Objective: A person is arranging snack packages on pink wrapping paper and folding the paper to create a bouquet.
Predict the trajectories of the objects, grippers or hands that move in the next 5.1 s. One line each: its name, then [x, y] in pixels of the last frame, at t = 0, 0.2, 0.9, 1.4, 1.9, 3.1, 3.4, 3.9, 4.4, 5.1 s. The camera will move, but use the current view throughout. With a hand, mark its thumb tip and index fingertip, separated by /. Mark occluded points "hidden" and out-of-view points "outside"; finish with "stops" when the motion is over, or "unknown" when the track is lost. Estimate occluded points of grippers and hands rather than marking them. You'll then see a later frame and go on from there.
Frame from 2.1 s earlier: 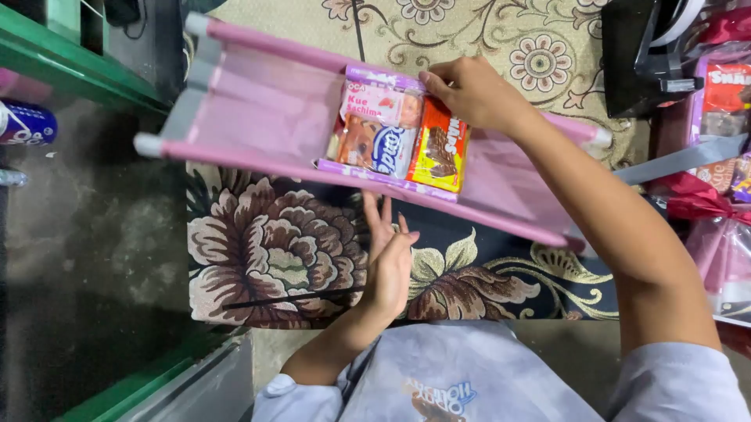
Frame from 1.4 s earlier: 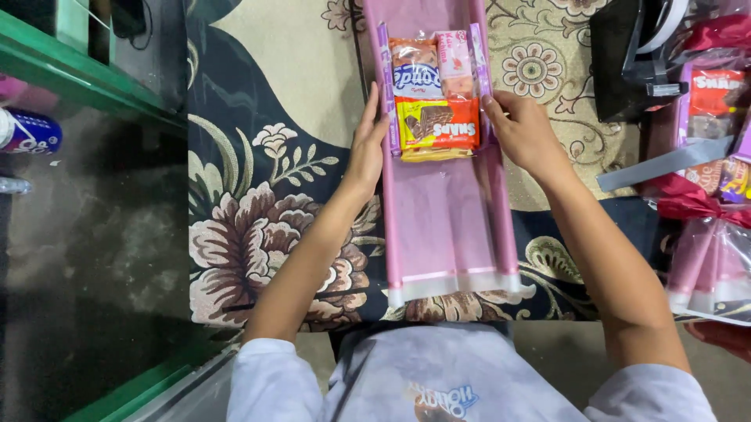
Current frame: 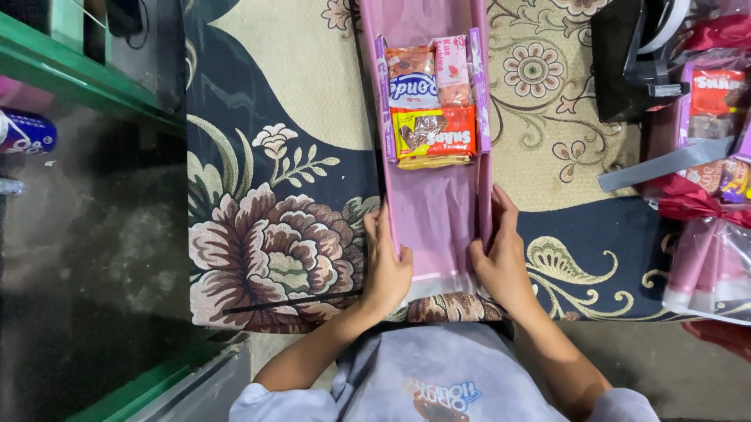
pink paper snack bouquet: [432, 110] [431, 114] [431, 115] [431, 112] [432, 113] [431, 116] [433, 117] [431, 104] [440, 100] [442, 98]
left hand: [399, 254]/[388, 199] [404, 253]/[378, 199] [424, 232]/[417, 184] [411, 183]/[426, 173] [409, 193]/[426, 180] [388, 183]/[376, 146] [387, 198]/[377, 145] [389, 177]/[377, 130] [395, 166]/[387, 133] [398, 160]/[390, 129]
right hand: [477, 244]/[497, 180] [472, 249]/[481, 198] [458, 241]/[458, 186] [459, 176]/[447, 172] [452, 197]/[442, 182] [475, 189]/[487, 139] [481, 199]/[484, 153] [504, 155]/[479, 129] [518, 156]/[500, 127] [518, 156]/[502, 129]

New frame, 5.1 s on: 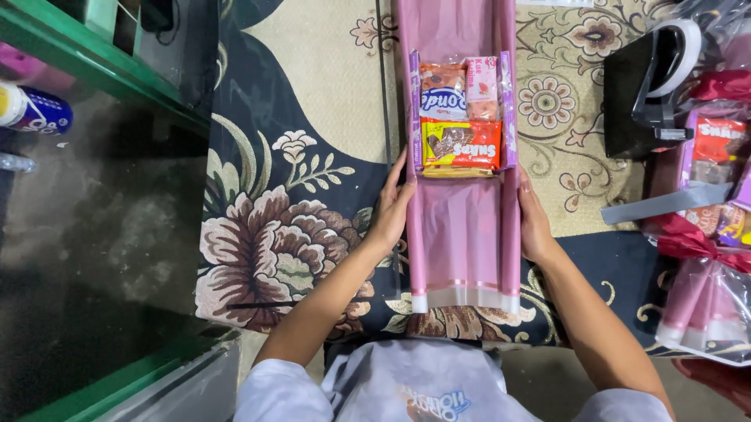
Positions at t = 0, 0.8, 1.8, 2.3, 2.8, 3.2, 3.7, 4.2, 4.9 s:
pink paper snack bouquet: [460, 122] [459, 123] [458, 119] [458, 118] [457, 119] [457, 119] [451, 127] [456, 130] [451, 134]
left hand: [413, 177]/[408, 147] [410, 180]/[403, 150] [408, 178]/[403, 147] [407, 178]/[402, 147] [397, 176]/[400, 148] [420, 203]/[408, 168] [417, 196]/[429, 197] [429, 205]/[442, 203] [434, 211]/[443, 203]
right hand: [528, 183]/[514, 156] [521, 183]/[509, 156] [516, 176]/[506, 152] [520, 176]/[508, 151] [527, 175]/[511, 151] [509, 206]/[504, 162] [482, 206]/[464, 209] [471, 191]/[458, 206] [460, 210]/[454, 223]

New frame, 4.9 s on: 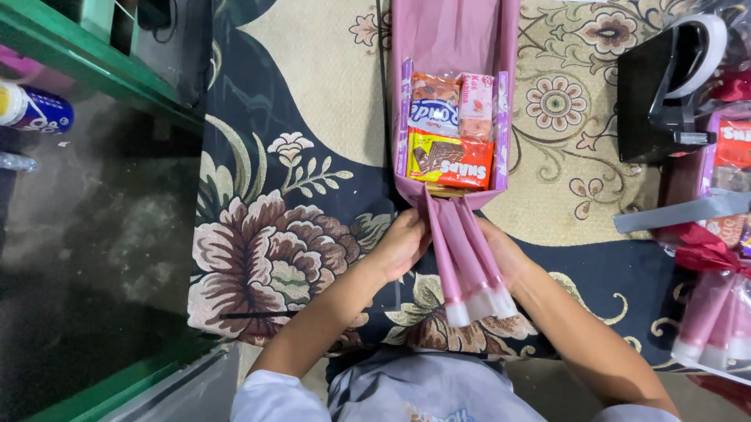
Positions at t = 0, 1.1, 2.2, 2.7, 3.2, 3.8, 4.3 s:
left hand: [434, 218]/[443, 209] [434, 215]/[440, 217] [428, 221]/[431, 219] [437, 215]/[436, 211] [428, 211]/[436, 207] [452, 218]/[444, 211] [440, 231]/[429, 230]
right hand: [461, 217]/[455, 230] [464, 214]/[454, 212] [443, 201]/[445, 212] [451, 211]/[456, 218] [449, 224]/[442, 216] [454, 234]/[455, 217] [465, 235]/[478, 215]

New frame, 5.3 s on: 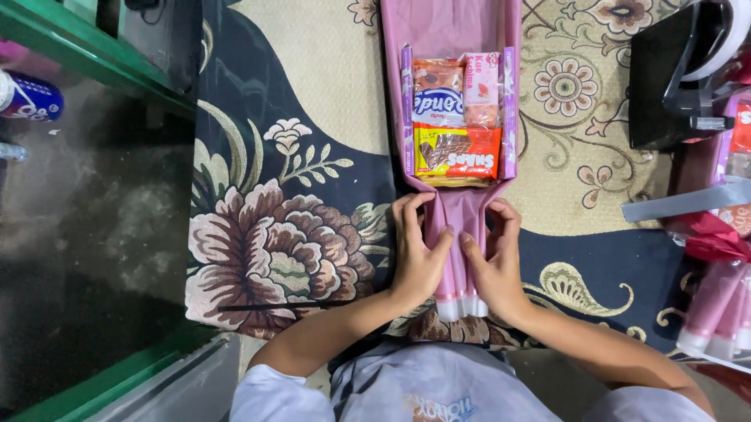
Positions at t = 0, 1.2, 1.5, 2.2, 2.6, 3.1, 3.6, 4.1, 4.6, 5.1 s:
left hand: [448, 232]/[432, 197] [431, 200]/[404, 178] [427, 191]/[398, 152] [395, 202]/[389, 156] [409, 195]/[390, 160] [426, 233]/[402, 195] [430, 229]/[418, 196] [433, 235]/[414, 188] [435, 229]/[431, 195] [444, 227]/[437, 190]
right hand: [465, 235]/[492, 206] [477, 213]/[484, 197] [503, 199]/[525, 175] [478, 216]/[520, 169] [477, 223]/[524, 170] [474, 246]/[509, 201] [475, 254]/[497, 186] [474, 253]/[499, 183] [475, 251]/[484, 188] [466, 246]/[476, 185]

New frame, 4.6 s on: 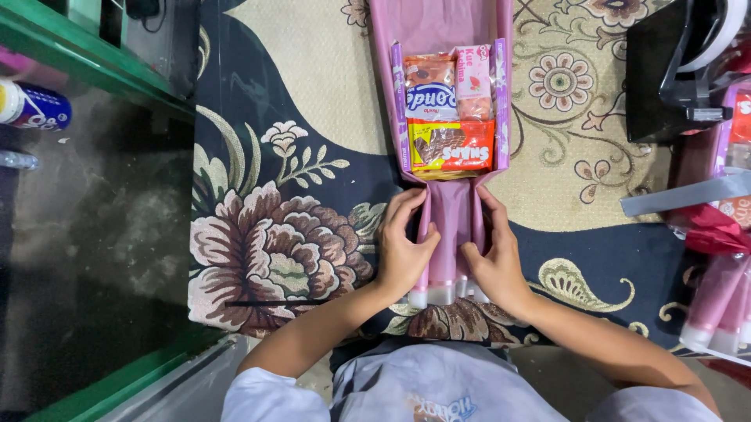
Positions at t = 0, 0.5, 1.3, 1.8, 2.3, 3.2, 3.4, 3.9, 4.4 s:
pink paper snack bouquet: [449, 121] [449, 120] [450, 119] [449, 119] [448, 119] [462, 128] [467, 134] [453, 142] [453, 143]
left hand: [431, 228]/[425, 194] [439, 225]/[431, 188] [442, 229]/[445, 188] [449, 240]/[444, 188] [447, 240]/[442, 187] [449, 255]/[454, 198] [449, 251]/[465, 210] [442, 217]/[446, 222] [441, 215]/[442, 218]
right hand: [471, 248]/[479, 185] [462, 244]/[471, 182] [460, 248]/[462, 189] [459, 242]/[449, 184] [467, 251]/[449, 187] [471, 212]/[459, 215] [467, 203]/[455, 210] [456, 218]/[451, 216] [452, 224]/[458, 216]

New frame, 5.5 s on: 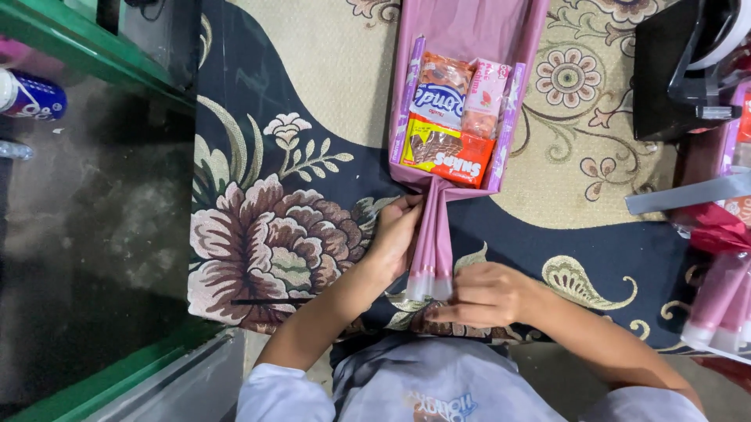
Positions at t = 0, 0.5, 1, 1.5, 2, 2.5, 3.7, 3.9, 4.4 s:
pink paper snack bouquet: [453, 129] [455, 134] [458, 136] [464, 134] [468, 139] [465, 139] [453, 136] stops
left hand: [428, 197]/[432, 201] [440, 204]/[437, 209] [442, 212]/[443, 213] [450, 214]/[457, 216] [457, 223]/[458, 224] [458, 215]/[459, 216] [449, 214]/[460, 214] [451, 217]/[461, 212] [445, 213]/[459, 212]
right hand: [436, 314]/[428, 314] [470, 241]/[453, 235] [462, 199]/[452, 203] [468, 188]/[465, 197] [473, 192]/[473, 203] [464, 190]/[473, 204] [728, 43]/[730, 72] [731, 50]/[747, 66] [728, 128]/[709, 147]

